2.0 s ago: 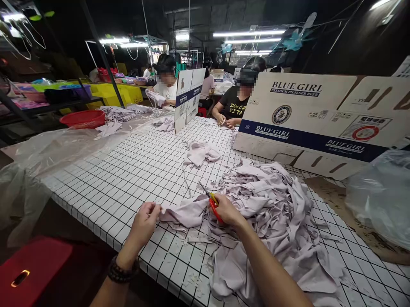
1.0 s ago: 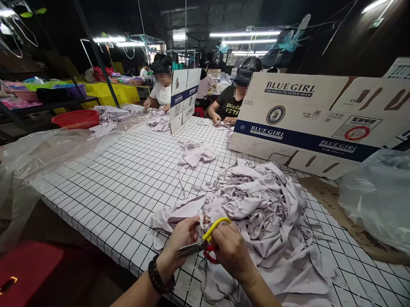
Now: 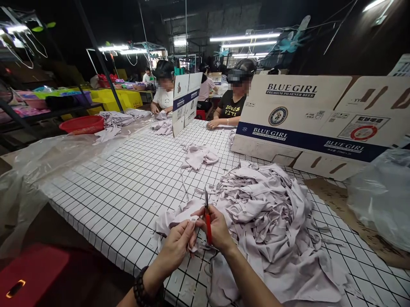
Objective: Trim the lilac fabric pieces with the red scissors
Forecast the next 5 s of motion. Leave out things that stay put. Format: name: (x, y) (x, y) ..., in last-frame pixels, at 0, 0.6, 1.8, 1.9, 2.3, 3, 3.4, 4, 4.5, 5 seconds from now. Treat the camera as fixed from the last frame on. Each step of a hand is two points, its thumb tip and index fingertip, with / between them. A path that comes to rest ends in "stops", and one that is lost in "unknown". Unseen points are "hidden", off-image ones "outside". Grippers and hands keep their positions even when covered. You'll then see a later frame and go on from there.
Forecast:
red and yellow scissors: (208, 218) (211, 226) (223, 239) (223, 239) (224, 240) (223, 242) (221, 242) (244, 242) (260, 264) (289, 280)
lilac fabric piece: (179, 218) (177, 221) (178, 221) (178, 221) (178, 221) (178, 222) (178, 221) (180, 220) (184, 175) (185, 173)
left hand: (197, 222)/(197, 236) (199, 220)/(206, 228) (204, 225)/(203, 240) (204, 226)/(203, 239) (204, 226)/(205, 239) (202, 227)/(205, 238) (202, 227)/(206, 240) (199, 228)/(202, 228) (191, 157)/(194, 148) (232, 205)/(240, 212)
right hand: (192, 219)/(199, 216) (201, 226)/(203, 225) (217, 244)/(227, 244) (218, 245)/(227, 244) (216, 246)/(229, 246) (215, 244)/(232, 248) (215, 245)/(232, 249) (232, 239)/(239, 250) (246, 267)/(256, 277) (273, 273)/(277, 290)

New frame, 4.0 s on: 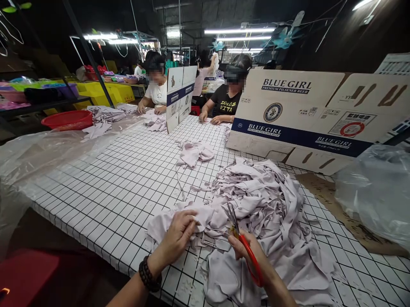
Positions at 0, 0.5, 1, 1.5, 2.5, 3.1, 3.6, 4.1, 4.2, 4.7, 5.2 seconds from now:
red and yellow scissors: (240, 239) (255, 260) (283, 274) (258, 251) (265, 265) (221, 200) (239, 172) (287, 243) (289, 265) (256, 257) (250, 252)
lilac fabric piece: (176, 219) (179, 173) stops
lilac fabric piece: hidden hidden (245, 205) (233, 215) (233, 213) (220, 222) (217, 191) (231, 224) (228, 226) (226, 223) (221, 221)
left hand: (195, 227)/(198, 227) (186, 155)/(189, 145) (228, 203)/(236, 209) outside (237, 238)/(244, 238) (229, 237)/(233, 239) unknown
right hand: (228, 237)/(234, 247) (242, 263)/(252, 272) (268, 268)/(271, 283) (239, 238)/(242, 245) (241, 261)/(235, 265) (218, 199)/(221, 198) (224, 166)/(228, 174) (277, 242)/(282, 245) (270, 254)/(276, 257) (238, 252)/(244, 251) (236, 252)/(241, 252)

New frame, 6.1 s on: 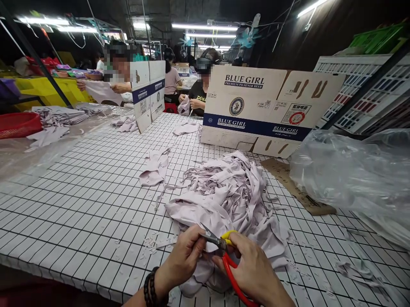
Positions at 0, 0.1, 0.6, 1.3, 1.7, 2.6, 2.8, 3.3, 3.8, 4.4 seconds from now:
red and yellow scissors: (225, 250) (225, 250) (225, 253) (224, 253) (226, 238) (285, 190) (277, 213) (230, 220) (213, 216) (221, 230)
lilac fabric piece: (195, 214) (196, 214) (195, 214) (195, 214) (195, 216) (225, 207) (223, 215) (204, 208) (201, 206) (206, 207)
left hand: (206, 237)/(206, 251) (206, 237)/(207, 251) (205, 238)/(206, 251) (204, 238)/(208, 249) (204, 235)/(211, 234) (199, 171)/(195, 171) (198, 196)/(192, 203) (198, 218)/(194, 226) (199, 220)/(200, 226) (198, 217)/(201, 223)
right hand: (219, 256)/(227, 254) (219, 256)/(228, 255) (218, 257)/(228, 260) (217, 253)/(231, 262) (209, 237)/(215, 234) (263, 191)/(274, 191) (258, 209)/(266, 211) (219, 220)/(220, 217) (198, 216)/(204, 215) (215, 237)/(225, 234)

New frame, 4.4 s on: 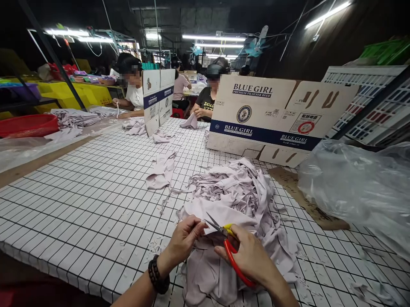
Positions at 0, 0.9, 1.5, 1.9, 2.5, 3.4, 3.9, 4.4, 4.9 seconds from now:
red and yellow scissors: (227, 239) (223, 243) (223, 245) (222, 244) (242, 211) (266, 222) (212, 196) (224, 185) (218, 198)
lilac fabric piece: (211, 213) (212, 216) (212, 217) (212, 216) (214, 212) (164, 151) (160, 167) stops
lilac fabric piece: hidden hidden hidden hidden hidden hidden (193, 196) (196, 201) (189, 228)
left hand: (204, 223)/(207, 230) (205, 228)/(205, 239) (205, 229)/(206, 241) (206, 228)/(208, 238) (205, 227)/(205, 230) (160, 133)/(159, 128) (181, 187)/(179, 184) (195, 214)/(192, 205) (172, 204)/(175, 206)
right hand: (221, 246)/(230, 243) (217, 248)/(226, 248) (218, 246)/(228, 252) (217, 246)/(229, 255) (238, 214)/(240, 212) (255, 216)/(257, 215) (204, 201)/(209, 197) (205, 190)/(212, 188) (206, 199)/(214, 198)

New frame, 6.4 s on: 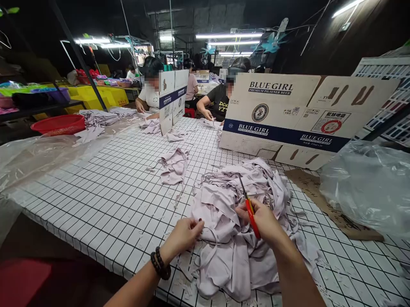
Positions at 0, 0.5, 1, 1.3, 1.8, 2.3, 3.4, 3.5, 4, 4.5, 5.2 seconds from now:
red and yellow scissors: (249, 208) (223, 233) (236, 215) (241, 179) (228, 212) (219, 235) (242, 233) (247, 239) (236, 247) (236, 248) (231, 247)
lilac fabric piece: (218, 207) (210, 211) (211, 214) (209, 207) (204, 216) (211, 228) (217, 209) stops
left hand: (207, 222)/(201, 232) (210, 221)/(207, 232) (198, 217)/(193, 228) (184, 223)/(179, 232) (204, 237)/(209, 245) (209, 234)/(212, 247) (217, 222)/(222, 232) (217, 223)/(222, 233) (217, 229)/(218, 242) (218, 229)/(219, 243) (214, 228)/(217, 240)
right hand: (234, 211)/(240, 210) (213, 232)/(218, 233) (232, 221)/(232, 219) (239, 184)/(240, 183) (214, 218)/(217, 214) (205, 243)/(203, 231) (225, 233)/(232, 230) (230, 243)/(240, 239) (232, 253)/(241, 251) (230, 251)/(244, 256) (224, 249)/(242, 258)

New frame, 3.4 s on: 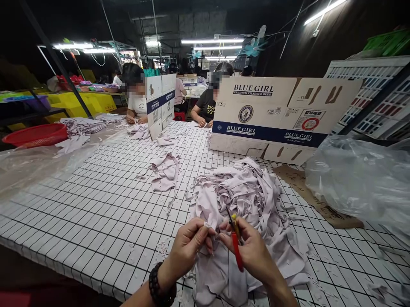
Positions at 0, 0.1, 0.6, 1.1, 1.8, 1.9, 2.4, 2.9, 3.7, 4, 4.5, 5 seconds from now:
red and yellow scissors: (234, 236) (240, 241) (230, 251) (230, 252) (225, 252) (234, 251) (210, 207) (208, 222) (226, 262) (229, 276) (213, 245) (209, 242)
lilac fabric piece: (209, 213) (208, 214) (207, 214) (206, 213) (206, 215) (207, 216) (199, 220) (183, 223) (189, 231) (190, 232) (187, 227) (184, 224)
left hand: (209, 227)/(215, 237) (209, 229)/(215, 238) (210, 234)/(212, 248) (210, 234)/(212, 249) (206, 234)/(210, 246) (205, 233)/(209, 245) (184, 226)/(189, 235) (182, 235)/(193, 244) (206, 247)/(213, 263) (215, 251)/(217, 265) (205, 247)/(208, 263) (195, 239)/(204, 245)
right hand: (218, 238)/(225, 233) (223, 247)/(234, 242) (226, 257)/(235, 254) (225, 256)/(238, 259) (218, 254)/(236, 262) (221, 245)/(235, 251) (213, 212)/(211, 209) (204, 229)/(206, 223) (208, 263)/(213, 253) (210, 278)/(213, 271) (204, 247)/(201, 231) (200, 244)/(204, 243)

